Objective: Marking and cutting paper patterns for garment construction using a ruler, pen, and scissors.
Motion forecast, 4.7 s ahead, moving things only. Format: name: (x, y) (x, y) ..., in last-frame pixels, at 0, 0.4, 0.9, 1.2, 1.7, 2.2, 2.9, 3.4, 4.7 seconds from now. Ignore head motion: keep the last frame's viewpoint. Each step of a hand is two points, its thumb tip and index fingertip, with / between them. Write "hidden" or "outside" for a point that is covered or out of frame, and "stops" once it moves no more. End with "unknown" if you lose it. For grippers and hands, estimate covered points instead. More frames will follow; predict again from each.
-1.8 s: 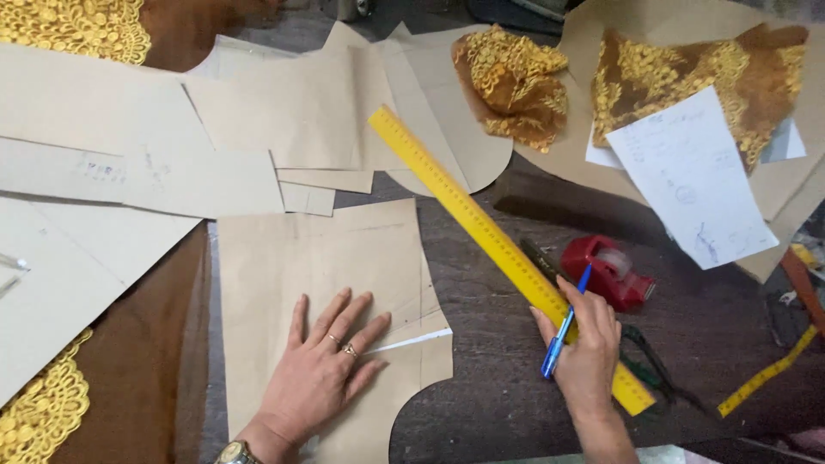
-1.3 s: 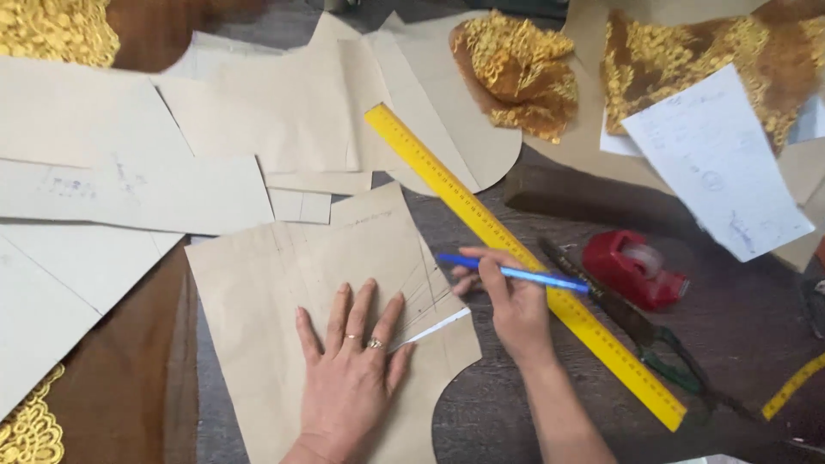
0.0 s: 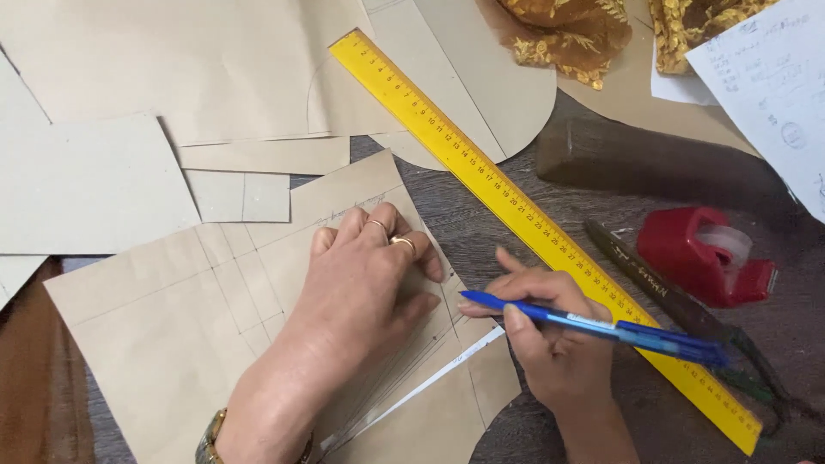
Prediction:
blue ballpoint pen: (593, 327) (588, 317) (598, 303) (606, 296) (592, 301) (593, 301) (598, 301) (598, 301) (605, 297)
left hand: (420, 296)/(433, 280) (427, 296)/(431, 274) (462, 307)/(430, 279) (467, 305)/(430, 280) (455, 301)/(430, 277) stops
right hand: (506, 302)/(496, 295) (502, 300)/(497, 293) (514, 298)/(511, 301) (523, 298)/(515, 299) (508, 299)/(502, 304) (508, 300)/(506, 305) (511, 298)/(509, 304) stops

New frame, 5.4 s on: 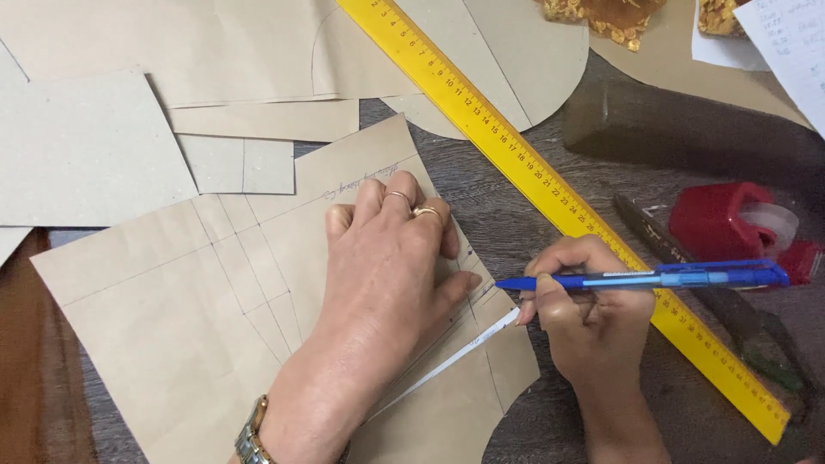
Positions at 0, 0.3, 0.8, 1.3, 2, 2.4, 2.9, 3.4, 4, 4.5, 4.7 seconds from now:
blue ballpoint pen: (641, 278) (643, 277) (652, 276) (628, 276) (612, 268) (610, 265) (622, 278) (598, 258) (658, 79) (626, 49) (626, 49)
brown paper bodice pattern with taped dart: (297, 342) (297, 342) (298, 342) (311, 350) (319, 357) (322, 359) (322, 366) (363, 385) (326, 379) (332, 431) (344, 444)
left hand: (471, 285)/(447, 257) (473, 284)/(447, 257) (473, 283)/(446, 254) (475, 285)/(446, 259) (478, 283)/(445, 258) (473, 287)/(448, 258) (468, 292)/(446, 261) (361, 391)/(343, 363) outside outside/(157, 445) outside/(247, 459)
right hand: (542, 275)/(537, 281) (543, 276)/(537, 282) (551, 274)/(544, 275) (541, 274)/(541, 280) (532, 272)/(528, 274) (535, 276)/(529, 276) (564, 248)/(545, 232) (593, 217)/(582, 201) (712, 93)/(708, 88) (649, 236)/(628, 221) (583, 396)/(568, 400)

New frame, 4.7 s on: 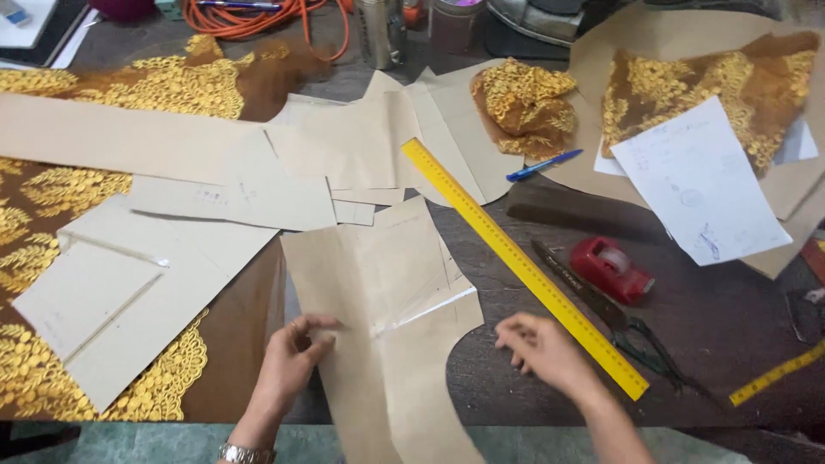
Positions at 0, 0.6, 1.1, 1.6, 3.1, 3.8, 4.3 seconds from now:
brown paper bodice pattern with taped dart: (380, 335) (333, 245) (358, 289) (362, 284) (356, 281) stops
left hand: (328, 339)/(340, 329) (288, 318)/(279, 294) (345, 396)/(354, 360) (304, 348)/(330, 318) (340, 348)/(355, 330) stops
right hand: (499, 333)/(497, 340) (544, 327)/(514, 322) (527, 305)/(492, 307) (524, 305)/(498, 305) (504, 320)/(504, 302) stops

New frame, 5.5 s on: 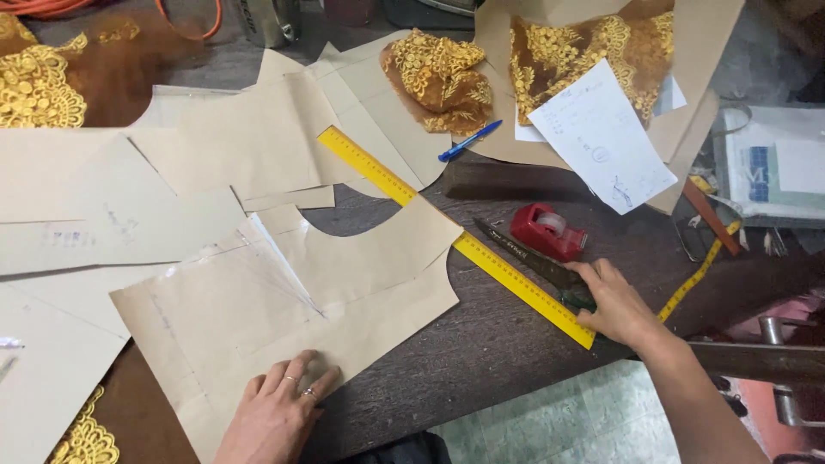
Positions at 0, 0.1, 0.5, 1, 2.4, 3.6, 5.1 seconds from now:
brown paper bodice pattern with taped dart: (286, 316) (286, 318) (290, 322) (289, 327) (311, 339) (318, 341) (320, 351)
large green-handled tailor's scissors: (557, 275) (555, 272) (551, 259) (558, 285) (537, 354) (532, 340) hidden
small white scrap of tape: hidden hidden hidden hidden (475, 256) (452, 275) (469, 223)
left hand: (309, 413)/(337, 373) (319, 417)/(343, 373) (337, 421)/(359, 365) (325, 425)/(340, 387) (384, 272)/(365, 272) (459, 287)/(456, 272) (406, 308)/(399, 272)
right hand: (577, 318)/(565, 266) (576, 316)/(567, 270) (580, 307)/(577, 267) (574, 333)/(563, 286) (560, 357)/(518, 368) (580, 333)/(523, 376) unknown

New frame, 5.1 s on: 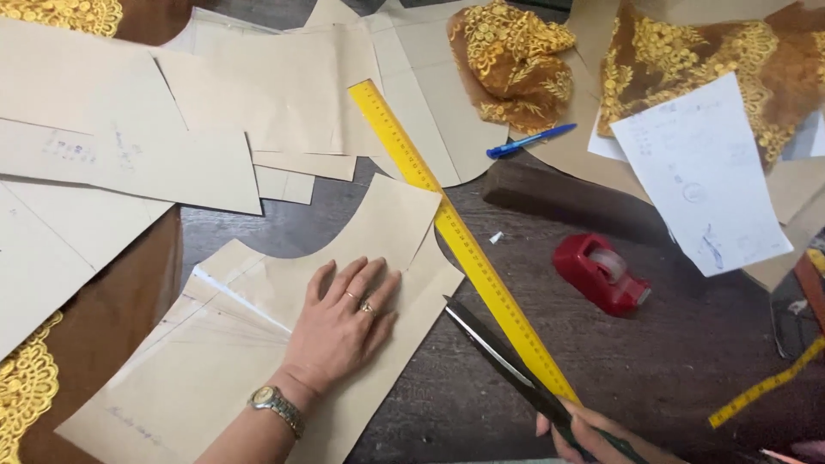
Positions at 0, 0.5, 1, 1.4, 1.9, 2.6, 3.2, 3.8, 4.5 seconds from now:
brown paper bodice pattern with taped dart: (273, 342) (287, 330) (287, 332) (288, 332) (288, 334) (289, 335) (288, 338) (305, 331) (306, 336)
large green-handled tailor's scissors: hidden hidden (535, 389) (533, 384) (537, 386) (536, 385) (518, 378) (530, 389) (527, 389)
left hand: (397, 315)/(399, 272) (413, 332)/(402, 280) (415, 332)/(402, 281) (415, 332)/(402, 281) (415, 332)/(402, 281) (415, 332)/(403, 280) (414, 333)/(402, 280) (420, 327)/(410, 277) (415, 325)/(409, 280)

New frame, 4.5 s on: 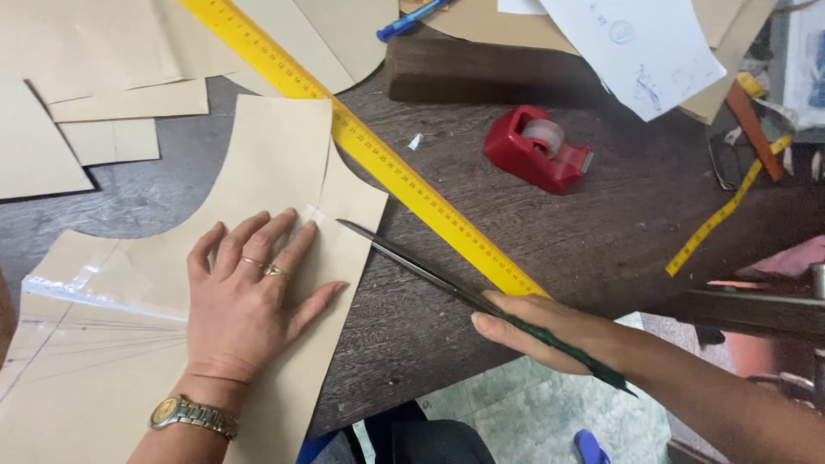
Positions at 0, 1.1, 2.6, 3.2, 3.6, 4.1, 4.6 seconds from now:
brown paper bodice pattern with taped dart: (181, 338) (168, 345) stops
right hand: (478, 318)/(481, 291) (484, 329)/(484, 340) (480, 334)/(499, 352) (469, 333)/(476, 305) (463, 333)/(468, 331) (469, 335)/(482, 309) (471, 342)/(463, 346)

